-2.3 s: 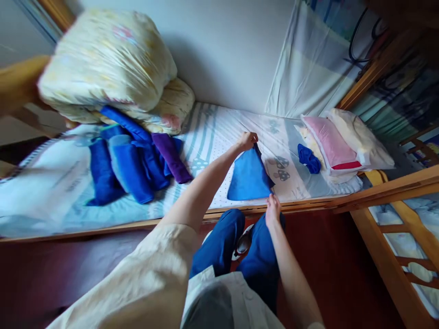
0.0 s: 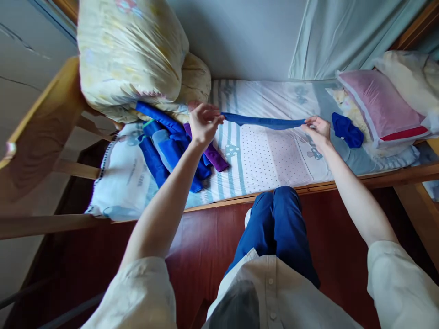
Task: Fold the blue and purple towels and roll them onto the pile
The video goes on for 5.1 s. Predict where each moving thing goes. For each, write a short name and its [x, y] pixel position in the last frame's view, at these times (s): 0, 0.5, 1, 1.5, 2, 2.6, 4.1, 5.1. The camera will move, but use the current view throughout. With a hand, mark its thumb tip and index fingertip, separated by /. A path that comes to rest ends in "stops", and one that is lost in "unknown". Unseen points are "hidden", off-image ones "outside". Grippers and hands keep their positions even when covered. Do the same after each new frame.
blue towel: [265, 122] [260, 156] [263, 157] [263, 161] [261, 162] [260, 165] [258, 158] [257, 150]
left hand: [225, 117]/[218, 112] [242, 183]/[238, 176] [240, 182]/[236, 177] [240, 189]/[236, 185] [241, 168]/[236, 165] [239, 143]/[239, 143] [240, 137]/[237, 137] [254, 153]/[250, 146]
right hand: [299, 126]/[302, 122] [281, 178]/[286, 177] unknown

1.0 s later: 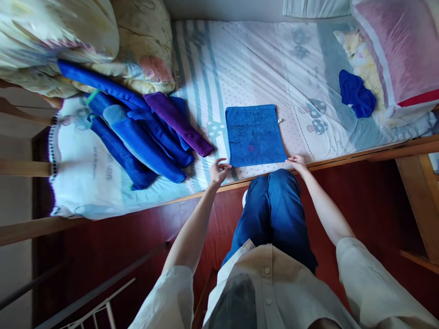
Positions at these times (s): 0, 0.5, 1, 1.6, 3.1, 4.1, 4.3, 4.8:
blue towel: [255, 135] [255, 141] [254, 141] [253, 144] [250, 136] [248, 126] stops
left hand: [231, 166]/[226, 160] [232, 174]/[227, 170] [230, 150]/[224, 146] [226, 118]/[225, 117] [225, 110]/[222, 110] [245, 130]/[239, 121] [245, 141]/[240, 130] [234, 166]/[228, 156]

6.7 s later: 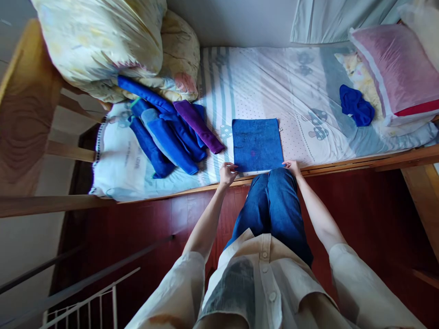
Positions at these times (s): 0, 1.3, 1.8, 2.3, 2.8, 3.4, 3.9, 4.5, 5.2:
right hand: [281, 167]/[282, 165] [278, 159]/[285, 164] [279, 160]/[282, 164] [280, 161]/[280, 164] [280, 160]/[281, 161] [277, 167]/[275, 160] [281, 165]/[275, 162] [277, 158]/[277, 159] unknown

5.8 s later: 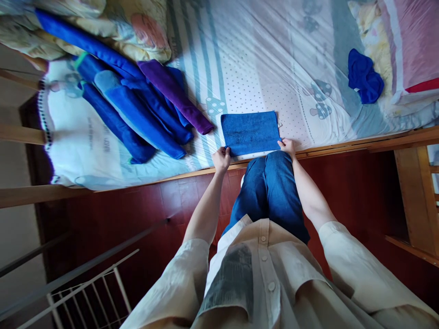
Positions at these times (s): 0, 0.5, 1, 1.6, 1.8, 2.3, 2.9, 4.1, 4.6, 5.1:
left hand: [227, 147]/[228, 151] [227, 147]/[227, 151] [227, 148]/[228, 151] [227, 150]/[225, 145] [229, 152]/[232, 144] [238, 156]/[237, 145] [229, 155]/[236, 143] [227, 145]/[227, 144] [227, 147]/[226, 147] [227, 148]/[226, 148]
right hand: [276, 141]/[279, 145] [276, 141]/[278, 145] [277, 141]/[278, 145] [278, 143]/[278, 141] [280, 143]/[276, 141] [269, 148]/[268, 141] [278, 146]/[269, 139] [276, 139]/[281, 145] [277, 144]/[282, 149] [277, 144]/[281, 149]

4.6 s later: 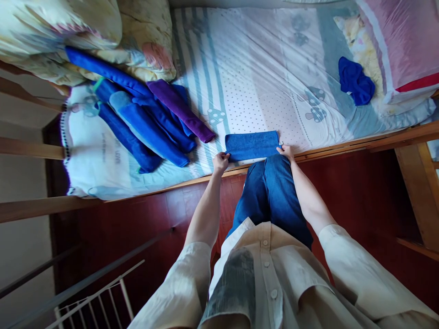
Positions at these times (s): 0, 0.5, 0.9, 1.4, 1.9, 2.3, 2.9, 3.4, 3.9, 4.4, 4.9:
left hand: [228, 154]/[228, 154] [228, 154]/[228, 155] [228, 155]/[228, 155] [228, 155]/[228, 155] [228, 155]/[228, 154] [235, 159]/[236, 150] [229, 157]/[236, 150] [227, 153]/[227, 148] stops
right hand: [276, 148]/[281, 152] [276, 148]/[280, 153] [276, 148]/[280, 153] [275, 147]/[280, 153] [275, 147]/[279, 152] [275, 151]/[272, 146] [276, 150]/[271, 145] [272, 145]/[273, 142] [272, 144]/[277, 149] stops

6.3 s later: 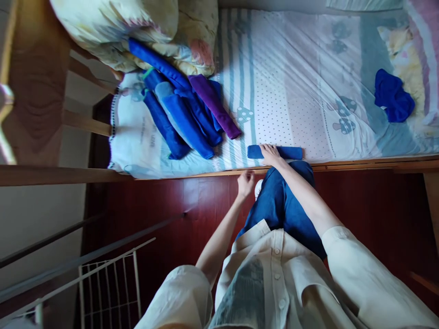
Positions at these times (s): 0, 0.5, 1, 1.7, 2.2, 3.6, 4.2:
blue towel: [275, 153] [277, 152] [238, 130] [215, 123] [215, 121] stops
left hand: [253, 172]/[255, 173] [262, 179]/[264, 178] [255, 157]/[247, 148] [226, 143]/[222, 138] [226, 142]/[221, 136] [247, 164]/[249, 151] [270, 160]/[277, 155]
right hand: [264, 160]/[258, 146] [263, 158]/[260, 146] [235, 138]/[237, 124] [199, 126]/[207, 112] [202, 128]/[208, 111] [296, 145]/[297, 138] [371, 142]/[374, 138]

